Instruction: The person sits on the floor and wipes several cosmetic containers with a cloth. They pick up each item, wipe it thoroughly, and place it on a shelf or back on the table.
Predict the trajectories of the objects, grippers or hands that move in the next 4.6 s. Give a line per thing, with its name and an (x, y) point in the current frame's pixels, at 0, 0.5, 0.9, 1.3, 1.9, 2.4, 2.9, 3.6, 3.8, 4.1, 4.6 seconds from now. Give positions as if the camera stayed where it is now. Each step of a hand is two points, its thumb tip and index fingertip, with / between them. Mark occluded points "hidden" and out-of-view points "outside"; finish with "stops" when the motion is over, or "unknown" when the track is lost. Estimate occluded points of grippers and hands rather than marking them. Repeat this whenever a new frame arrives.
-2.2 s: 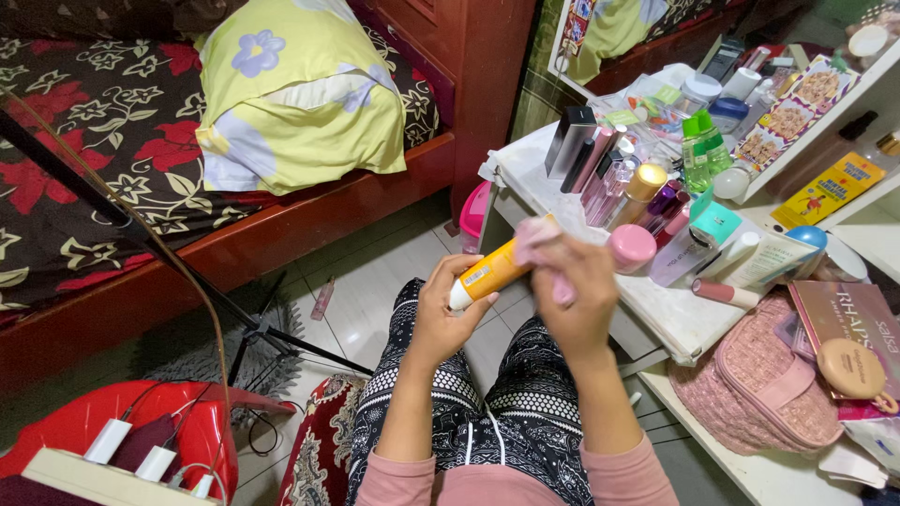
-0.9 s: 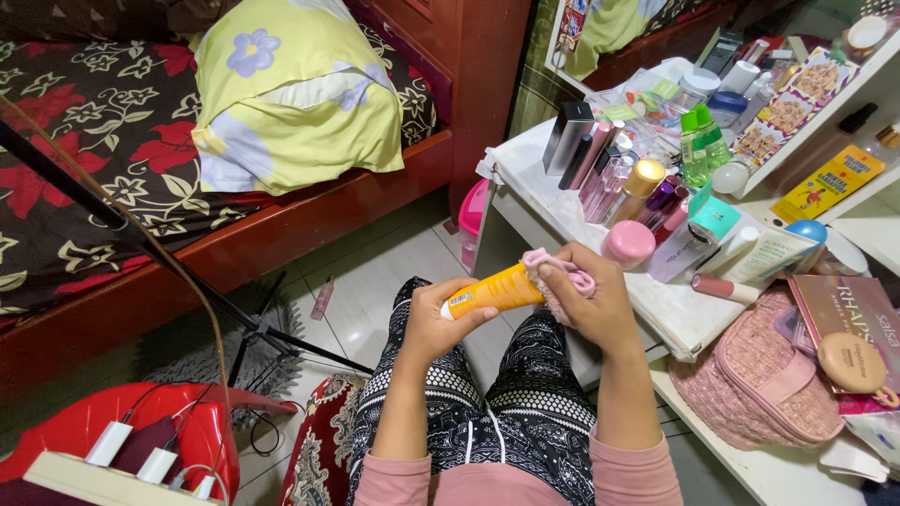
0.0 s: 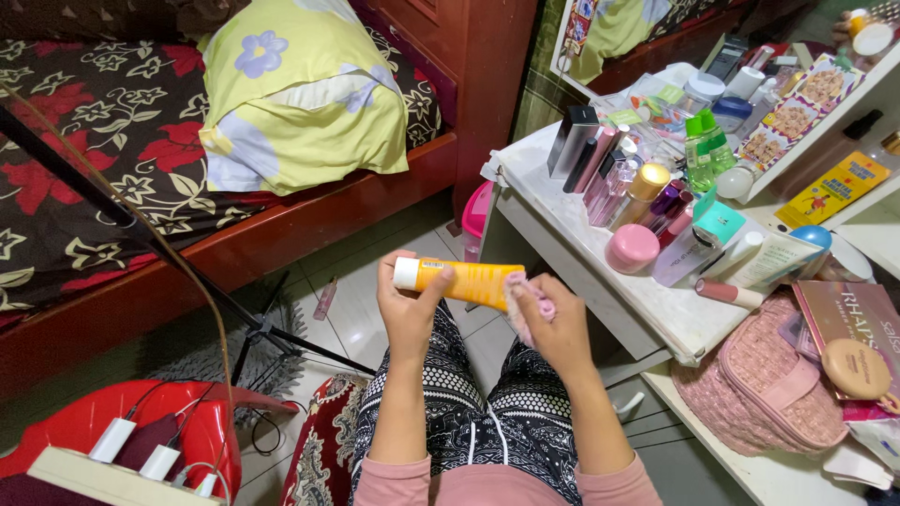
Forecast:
orange sunscreen tube with white cap: (464, 281) (439, 291) (462, 299) (470, 305) (461, 312) (490, 313) (489, 309) (484, 310) (489, 308) (454, 325) (457, 330)
pink cloth: (526, 304) (539, 298) (501, 304) (512, 310) (507, 308) (530, 295) (527, 291) (519, 307) (523, 296) (511, 310) (530, 306)
left hand: (444, 270)/(415, 257) (474, 280)/(455, 277) (484, 304)/(476, 283) (490, 310)/(485, 291) (491, 314)/(487, 294) (511, 320)/(501, 301) (506, 311)/(496, 295) (511, 313)/(501, 293) (509, 309)/(500, 292) (517, 312)/(509, 295) (515, 320)/(510, 297)
right hand: (519, 292)/(523, 300) (536, 289)/(534, 279) (494, 319)/(494, 294) (500, 317)/(507, 297) (494, 318)/(505, 300) (515, 300)/(530, 285) (511, 295)/(524, 279) (507, 312)/(517, 298) (507, 295)/(519, 280) (498, 315)/(508, 300) (517, 300)/(521, 287)

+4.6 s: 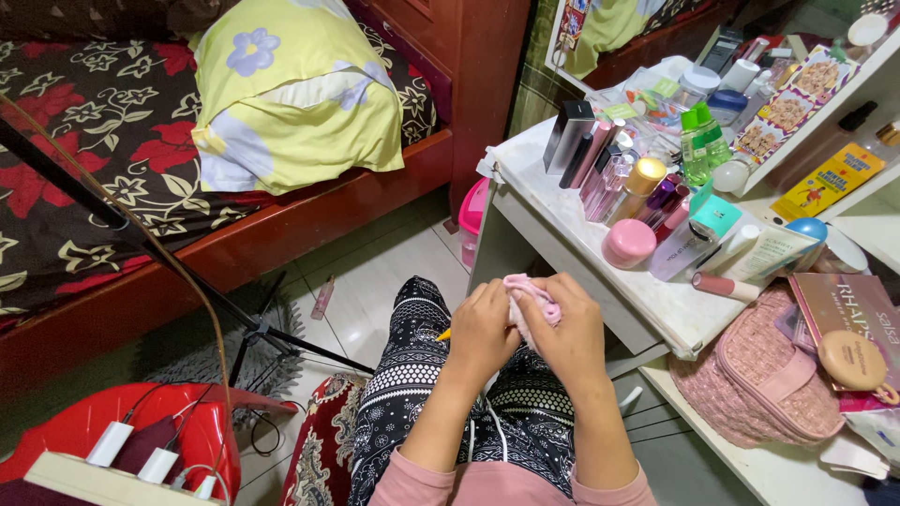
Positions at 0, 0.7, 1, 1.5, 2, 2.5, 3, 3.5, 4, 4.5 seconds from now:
orange sunscreen tube with white cap: (458, 327) (487, 307) (456, 323) (478, 317) (469, 318) (473, 330) (485, 322) (503, 322) (485, 326) (470, 328)
pink cloth: (532, 302) (535, 312) (526, 308) (529, 309) (518, 312) (534, 311) (540, 312) (548, 309) (528, 323) (525, 322)
right hand: (518, 296)/(523, 284) (522, 303)/(529, 293) (511, 307)/(525, 296) (515, 310)/(527, 298) (508, 315)/(514, 295) (524, 311)/(527, 291) (529, 309)/(532, 289) (533, 308)/(542, 294) (519, 324)/(520, 302) (515, 326)/(518, 303)

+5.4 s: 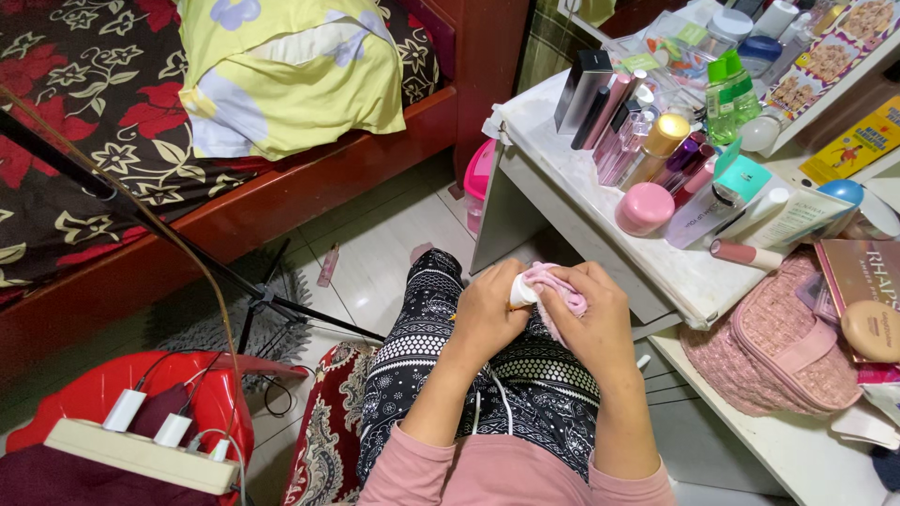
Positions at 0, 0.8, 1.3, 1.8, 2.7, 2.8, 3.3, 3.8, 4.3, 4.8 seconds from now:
orange sunscreen tube with white cap: (506, 298) (509, 295) (500, 303) (490, 301) (487, 304) (484, 301) (478, 301) (477, 303) (485, 291) (483, 295)
pink cloth: (555, 294) (558, 293) (546, 292) (538, 300) (541, 292) (533, 298) (525, 294) (517, 295) (515, 298) (515, 286)
left hand: (526, 302)/(521, 278) (532, 300)/(523, 280) (528, 299)/(522, 282) (522, 302)/(515, 283) (524, 305)/(519, 287) (525, 299)/(514, 282) (514, 298)/(509, 279) (512, 295)/(504, 278) (512, 292)/(499, 278) (504, 296)/(502, 276)
right hand: (539, 291)/(545, 270) (543, 290)/(549, 272) (541, 296)/(545, 280) (532, 307)/(534, 288) (538, 303)/(536, 281) (527, 313)/(533, 297) (525, 301)/(522, 284) (521, 306)/(518, 287) (512, 307)/(512, 293) (512, 295)/(511, 277)

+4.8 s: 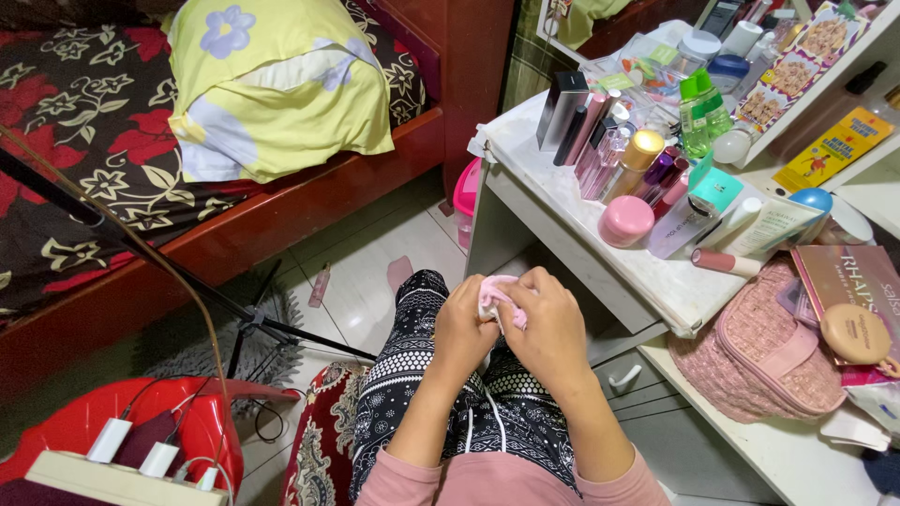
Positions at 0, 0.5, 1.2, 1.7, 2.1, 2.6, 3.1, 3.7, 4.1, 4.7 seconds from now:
pink cloth: (502, 299) (501, 304) (518, 302) (534, 323) (526, 320) (522, 317) stops
left hand: (493, 309)/(490, 290) (500, 311)/(490, 296) (505, 320)/(501, 303) (504, 325)/(501, 306) (502, 321)/(501, 299) (498, 320)/(498, 298) (498, 315)/(497, 296) stops
right hand: (500, 308)/(498, 291) (500, 314)/(498, 296) (518, 306)/(517, 292) (517, 318)/(519, 310) (511, 315)/(511, 308) (507, 314)/(513, 305) (507, 307)/(516, 302) stops

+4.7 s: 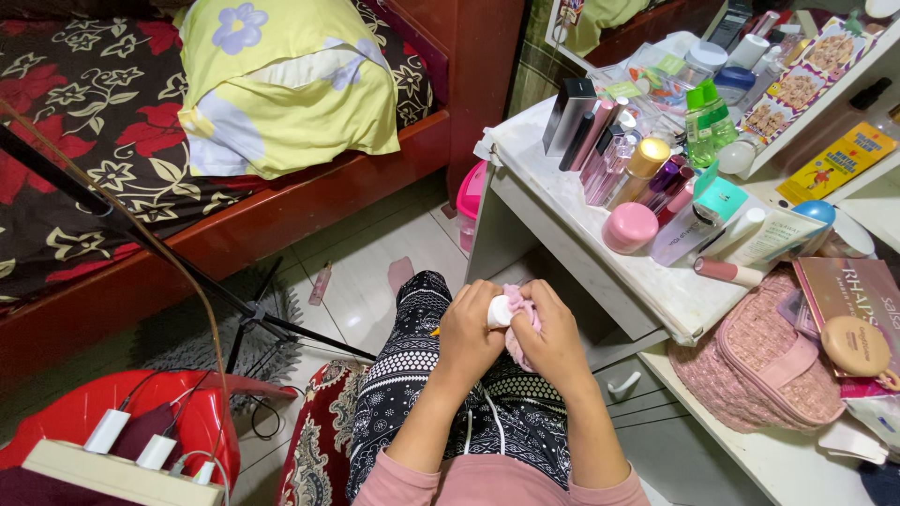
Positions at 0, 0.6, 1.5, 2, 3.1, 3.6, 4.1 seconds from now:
orange sunscreen tube with white cap: (481, 318) (490, 306) (520, 315) (853, 330) outside outside outside
pink cloth: (522, 319) (526, 322) (590, 344) (704, 418) outside outside outside
left hand: (500, 314)/(500, 296) (501, 306)/(494, 293) (552, 332)/(533, 308) (762, 380)/(829, 370) outside outside (820, 175)/(858, 134)
right hand: (518, 312)/(520, 301) (520, 306)/(521, 298) (609, 313)/(604, 284) (783, 346)/(759, 327) outside outside outside

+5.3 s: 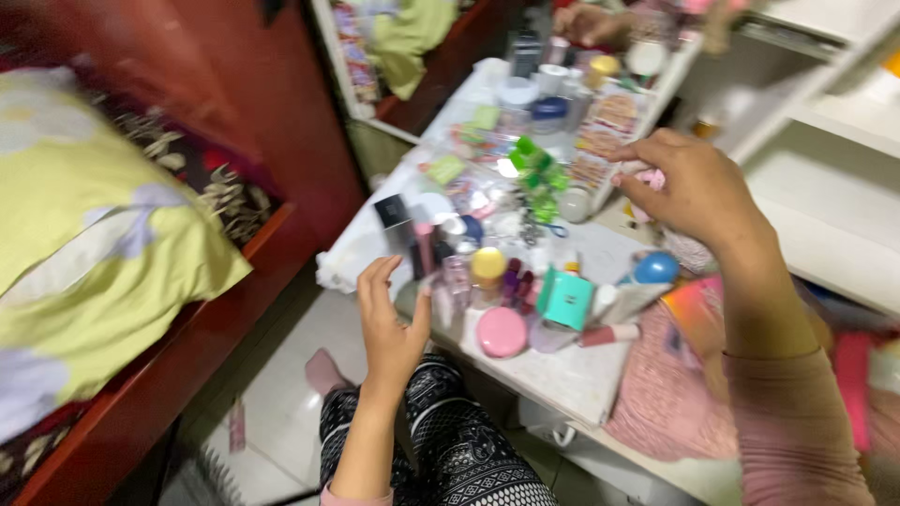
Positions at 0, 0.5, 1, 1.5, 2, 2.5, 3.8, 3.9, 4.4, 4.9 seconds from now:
pink cloth: (668, 214) (730, 335) (735, 345) (718, 390) (405, 458) (390, 459) (394, 444) (417, 403) (420, 428) (439, 411)
white tube with pale green lettering: (667, 313) (667, 313) (681, 319) (636, 366) (395, 419) (393, 442) (402, 408) (415, 458) (378, 452) (390, 400)
left hand: (425, 289)/(397, 259) (609, 288)/(600, 246) (646, 338)/(647, 287) (628, 403)/(598, 352) (431, 456)/(417, 423) (432, 475)/(410, 433) (394, 425)/(427, 418) (419, 438)/(440, 424) (406, 461)/(383, 425) (416, 432)/(403, 402)
right hand: (619, 185)/(612, 159) (679, 326)/(675, 259) (688, 326)/(684, 309) (805, 387)/(787, 366) (398, 448)/(392, 445) (401, 469)/(402, 461) (389, 487)/(392, 480) (400, 438)/(405, 435) (407, 467)/(395, 441) (468, 385)/(489, 364)

